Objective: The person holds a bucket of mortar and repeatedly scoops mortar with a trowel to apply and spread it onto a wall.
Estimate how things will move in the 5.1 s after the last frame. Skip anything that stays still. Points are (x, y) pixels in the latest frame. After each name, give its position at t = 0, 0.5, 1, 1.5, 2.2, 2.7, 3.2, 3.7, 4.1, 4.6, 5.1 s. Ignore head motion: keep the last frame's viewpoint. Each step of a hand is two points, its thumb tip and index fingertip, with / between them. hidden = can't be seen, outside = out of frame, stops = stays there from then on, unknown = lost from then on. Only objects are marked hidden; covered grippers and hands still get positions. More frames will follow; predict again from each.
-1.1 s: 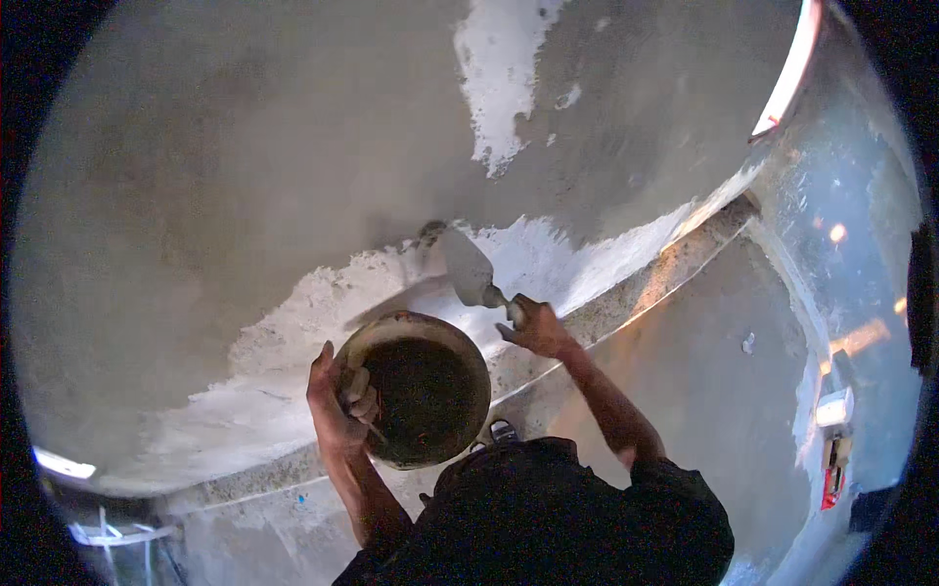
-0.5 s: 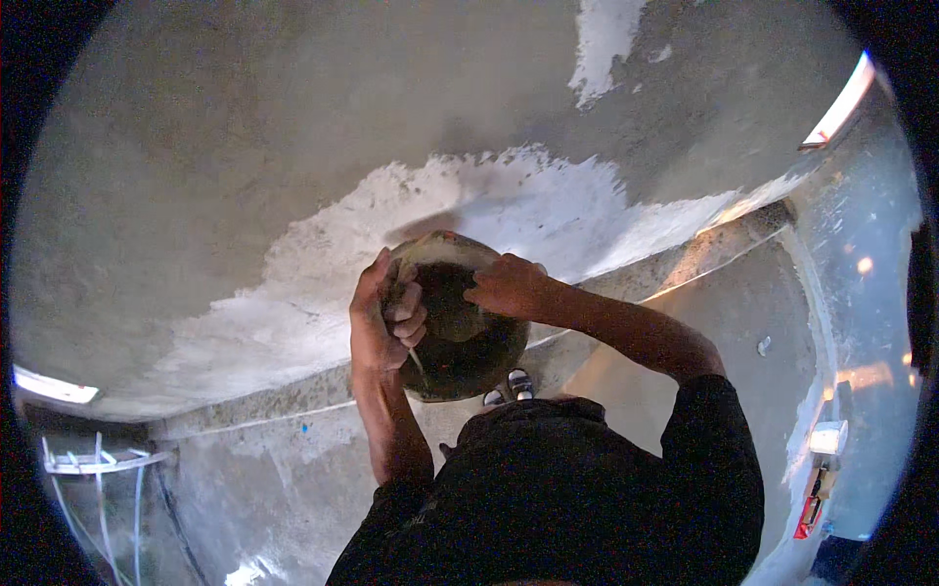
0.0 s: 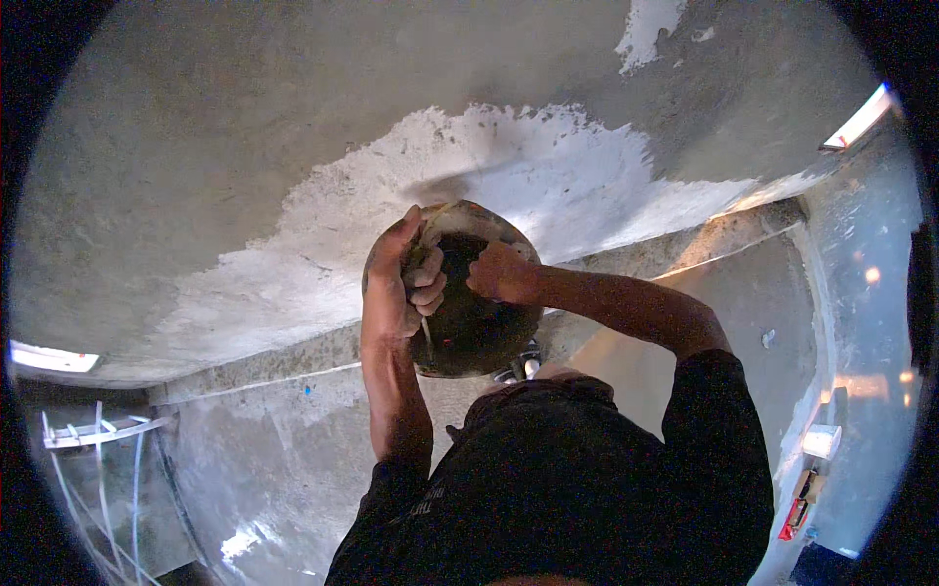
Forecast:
round mortar bucket: (458, 290) (475, 298) (485, 262) (513, 240) (512, 240) (504, 244) (508, 244) (508, 247) (508, 253) (500, 257) (487, 263)
pointed metal trowel: (469, 297) (477, 311) (529, 267) (658, 125) (615, 117) (578, 106) (595, 103) (614, 103) (594, 117) (571, 177) (500, 268)
left hand: (408, 214)/(425, 244) (416, 207)/(437, 239) (397, 183)/(444, 222) (407, 164)/(464, 190) (403, 167)/(461, 187) (396, 171)/(453, 189) (401, 177)/(453, 202) (402, 179)/(459, 200) (404, 184)/(459, 205) (398, 190)/(453, 207) (392, 198)/(437, 213)
right hand: (481, 290)/(487, 287) (492, 310)/(502, 298) (584, 288)/(579, 288) (654, 179)/(647, 168) (610, 171)/(624, 158) (593, 161)/(601, 147) (588, 155)/(602, 143) (596, 155)/(604, 148) (589, 172)/(597, 162) (575, 224)/(586, 217) (553, 275)/(547, 247)

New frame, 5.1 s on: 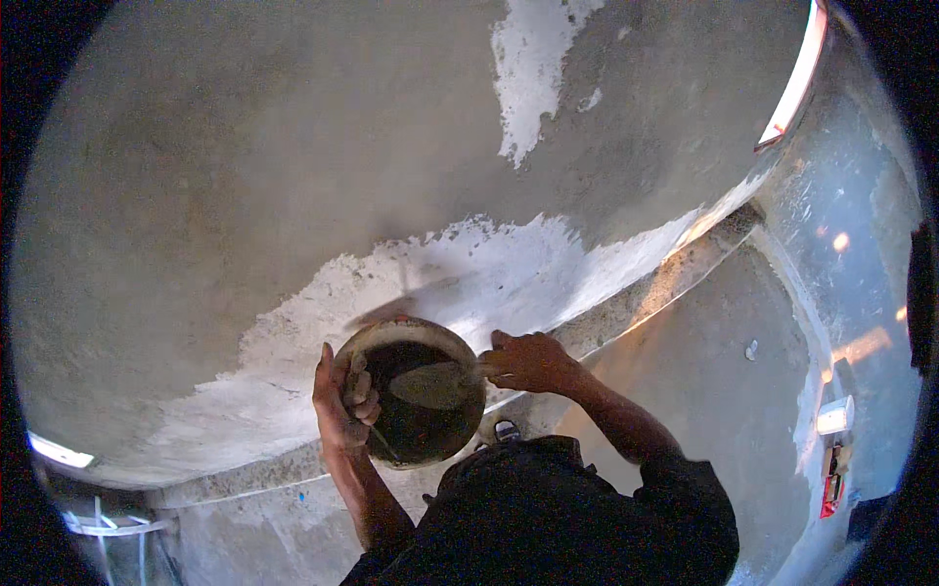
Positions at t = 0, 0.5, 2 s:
round mortar bucket: (411, 393) (399, 409) (438, 365)
pointed metal trowel: (437, 384) (428, 404) (581, 206)
left hand: (320, 348)/(361, 354) (330, 351)/(361, 370) (339, 309)/(388, 325)
right hand: (487, 382)/(479, 356) (440, 398)/(441, 393) (589, 272)/(577, 267)

